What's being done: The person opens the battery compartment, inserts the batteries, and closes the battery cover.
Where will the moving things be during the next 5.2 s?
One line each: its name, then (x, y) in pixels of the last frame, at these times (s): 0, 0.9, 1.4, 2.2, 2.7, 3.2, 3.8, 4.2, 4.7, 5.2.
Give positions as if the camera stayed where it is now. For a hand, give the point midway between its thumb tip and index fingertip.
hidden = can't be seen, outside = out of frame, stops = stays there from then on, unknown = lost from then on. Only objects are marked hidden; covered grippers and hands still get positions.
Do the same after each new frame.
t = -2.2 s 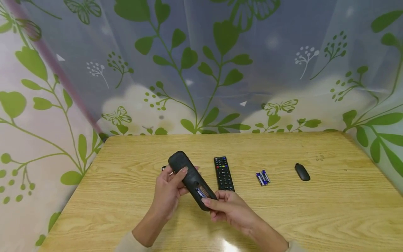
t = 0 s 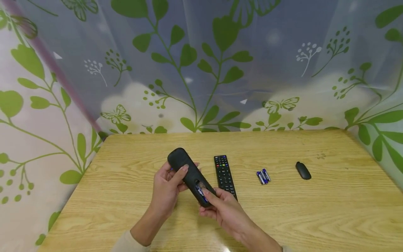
blue and silver battery: (201, 192) (198, 192) (198, 193) (198, 194) (200, 194) (200, 195) (201, 195) (202, 198) (205, 199) (207, 200)
blue and silver battery: (266, 175) (266, 175) (266, 175) (269, 175) (265, 168) (223, 180) (205, 189) (205, 192) (208, 195) (210, 198)
right hand: (202, 188) (248, 165) (261, 165) (263, 170) (259, 164) (220, 177) (203, 187) (202, 188) (203, 181) (203, 189)

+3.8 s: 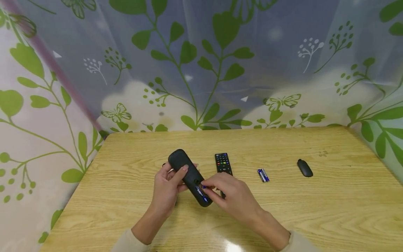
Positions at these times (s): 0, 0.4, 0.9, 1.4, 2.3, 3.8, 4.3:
blue and silver battery: (205, 188) (205, 191) (208, 193) (210, 196) (209, 196) (210, 195) (207, 191)
right hand: (203, 186) (203, 186) (204, 180) (204, 187) (203, 190) (205, 190) (217, 182)

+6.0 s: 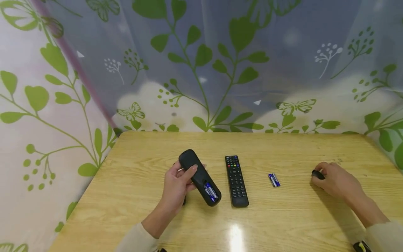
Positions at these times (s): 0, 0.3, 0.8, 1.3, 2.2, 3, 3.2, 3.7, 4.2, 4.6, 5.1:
rounded black battery cover: (319, 175) (317, 178) (267, 174) (223, 184) (212, 191) (213, 191) (213, 191) (214, 191) (212, 190) (214, 191) (214, 193)
right hand: (307, 173) (303, 169) (259, 162) (218, 179) (208, 186) (209, 185) (208, 185) (209, 186) (214, 177) (212, 183) (210, 186)

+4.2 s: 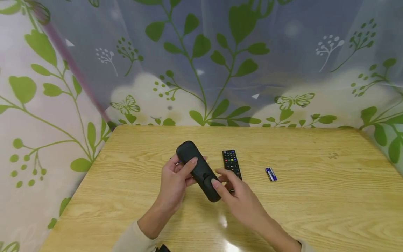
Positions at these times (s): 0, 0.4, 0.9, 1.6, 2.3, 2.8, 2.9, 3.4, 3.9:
rounded black remote control: (199, 171) (202, 172) (204, 173) (210, 175) (209, 166) (207, 172) (206, 174) (207, 181) (204, 181)
rounded black battery cover: (210, 186) (213, 188) (212, 190) (214, 194) hidden hidden hidden hidden hidden
left hand: (196, 154) (198, 155) (200, 156) (202, 157) (200, 151) (203, 153) (204, 154) (206, 162) (207, 163)
right hand: (213, 172) (210, 179) (208, 182) (210, 183) (238, 166) (272, 157) (276, 159) (282, 163) (280, 166)

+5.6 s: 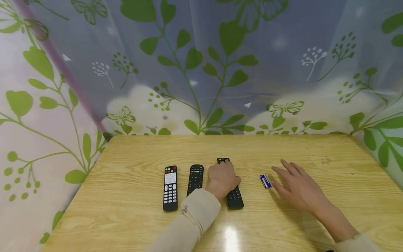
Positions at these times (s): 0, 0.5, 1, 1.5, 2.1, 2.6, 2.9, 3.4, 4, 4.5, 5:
long rectangular black remote control: (231, 183) (228, 183) (230, 169) (228, 165) (228, 168) (230, 171) (234, 174) (233, 175) (226, 171) stops
left hand: (231, 167) (231, 166) (228, 157) (228, 155) (229, 160) (232, 163) (236, 167) (235, 169) (228, 163) stops
right hand: (268, 173) (269, 174) (264, 174) (248, 173) (235, 173) (232, 177) (234, 178) (233, 177) (233, 172) (233, 178) (232, 179)

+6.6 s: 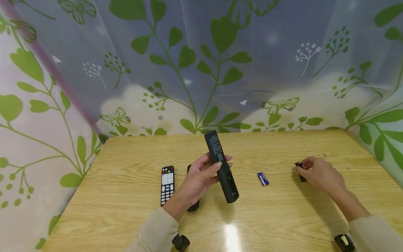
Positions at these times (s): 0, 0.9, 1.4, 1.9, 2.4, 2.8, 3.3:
blue and silver battery: (264, 178) (264, 178) (264, 178) (268, 178) (267, 173) (255, 176) (239, 183)

